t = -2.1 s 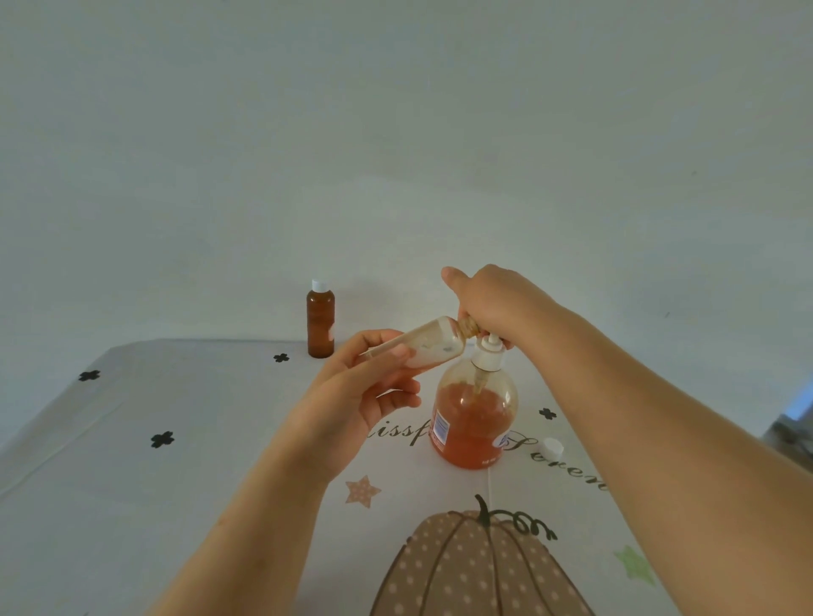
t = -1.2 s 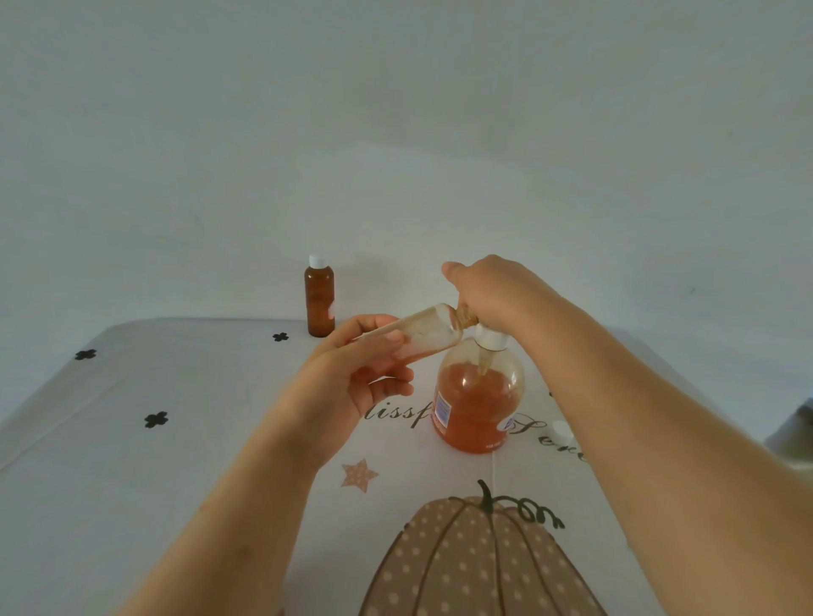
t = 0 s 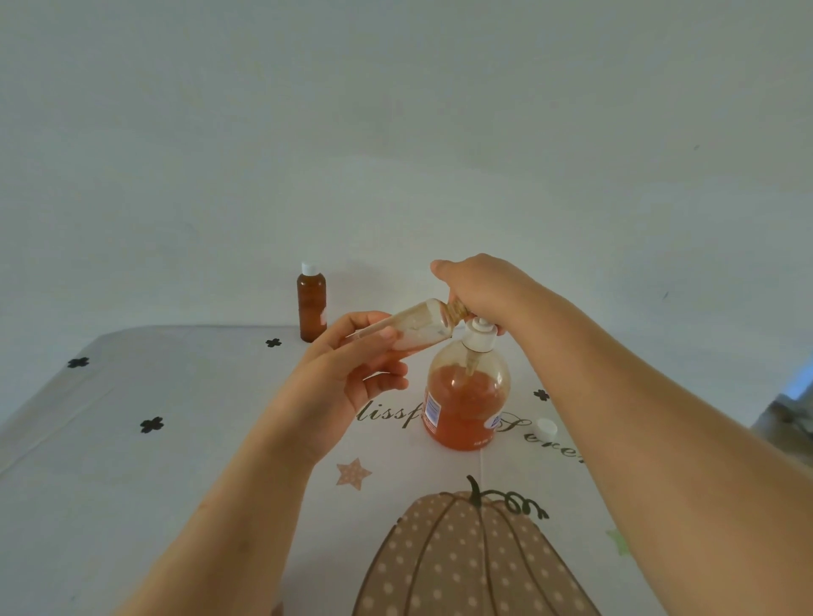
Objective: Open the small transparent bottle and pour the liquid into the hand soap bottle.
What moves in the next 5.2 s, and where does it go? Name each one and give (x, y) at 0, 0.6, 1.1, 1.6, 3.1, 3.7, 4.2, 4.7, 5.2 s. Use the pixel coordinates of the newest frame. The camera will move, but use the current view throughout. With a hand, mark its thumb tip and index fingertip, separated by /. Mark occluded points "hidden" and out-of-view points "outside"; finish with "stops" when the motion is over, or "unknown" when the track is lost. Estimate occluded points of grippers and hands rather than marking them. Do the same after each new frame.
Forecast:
right hand: (442, 265)/(451, 315) (451, 287)/(450, 314) (447, 278)/(457, 310) (450, 284)/(455, 307) (455, 291)/(457, 319) (455, 293)/(450, 304) (457, 291)/(454, 319) (452, 284)/(458, 318) (457, 295)/(449, 307)

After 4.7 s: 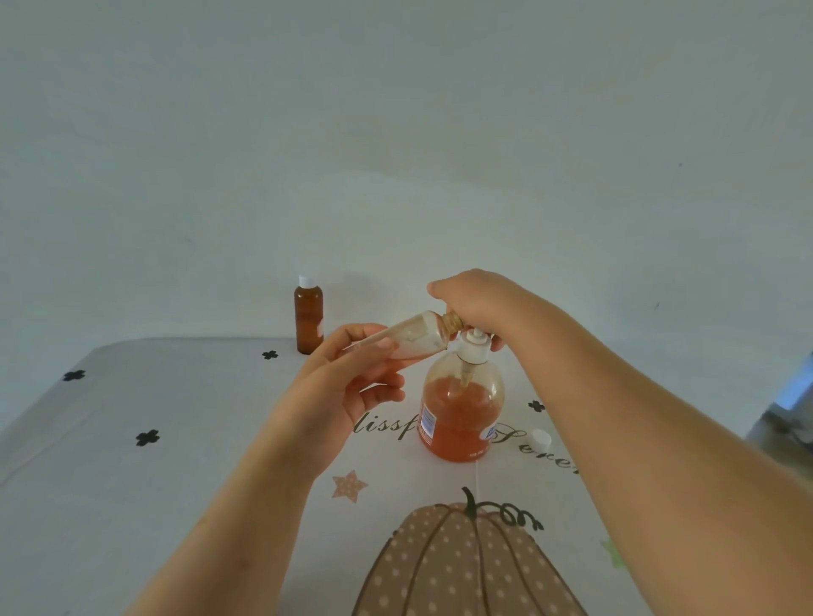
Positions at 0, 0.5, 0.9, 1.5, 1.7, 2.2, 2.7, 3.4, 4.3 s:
right hand: (446, 297)/(452, 330) (451, 308)/(444, 319) (451, 308)/(444, 321) (448, 296)/(447, 315) (455, 307)/(449, 335) (453, 304)/(448, 318) stops

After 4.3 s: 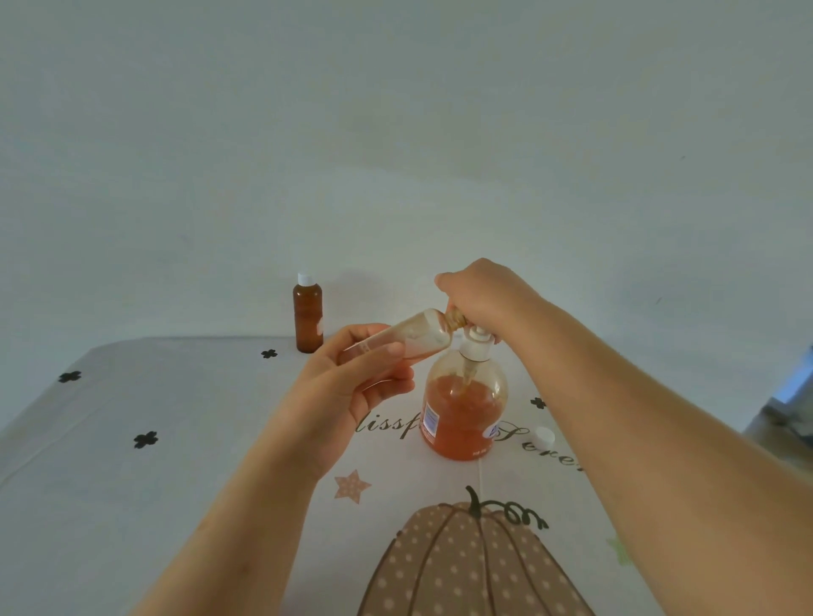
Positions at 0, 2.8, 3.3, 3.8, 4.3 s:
right hand: (451, 290)/(451, 316) (458, 313)/(448, 329) (449, 279)/(453, 315) (452, 306)/(448, 324) (453, 302)/(448, 316)

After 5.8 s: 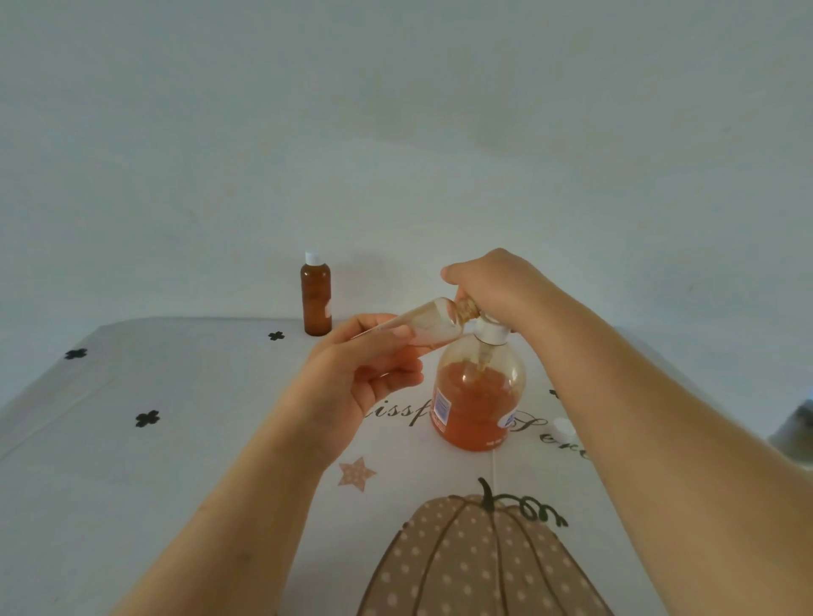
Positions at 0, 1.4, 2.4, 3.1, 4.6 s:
right hand: (452, 280)/(457, 304) (465, 284)/(462, 300) (465, 279)/(458, 306) (463, 287)/(458, 309) (469, 283)/(463, 308)

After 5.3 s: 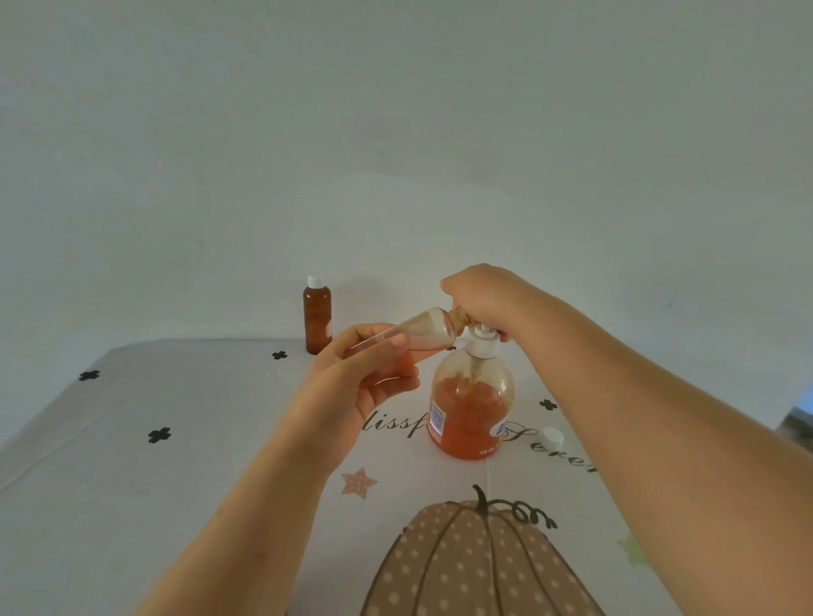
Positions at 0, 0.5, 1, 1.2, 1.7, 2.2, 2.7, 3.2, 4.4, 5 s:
right hand: (458, 293)/(451, 308) (461, 301)/(456, 317) (460, 296)/(455, 324) (460, 291)/(463, 319) (457, 315)/(453, 333) (462, 301)/(457, 320) (461, 301)/(462, 322) (455, 300)/(454, 319) (465, 295)/(463, 316) (458, 306)/(450, 327)

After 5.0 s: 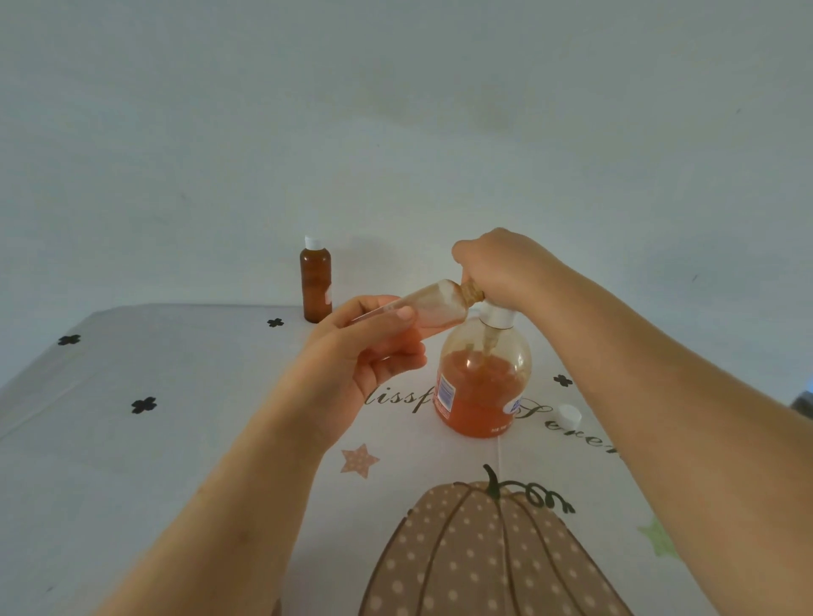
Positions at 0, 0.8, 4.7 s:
left hand: (409, 316)/(409, 314) (410, 303)/(413, 298) (425, 334)/(410, 309)

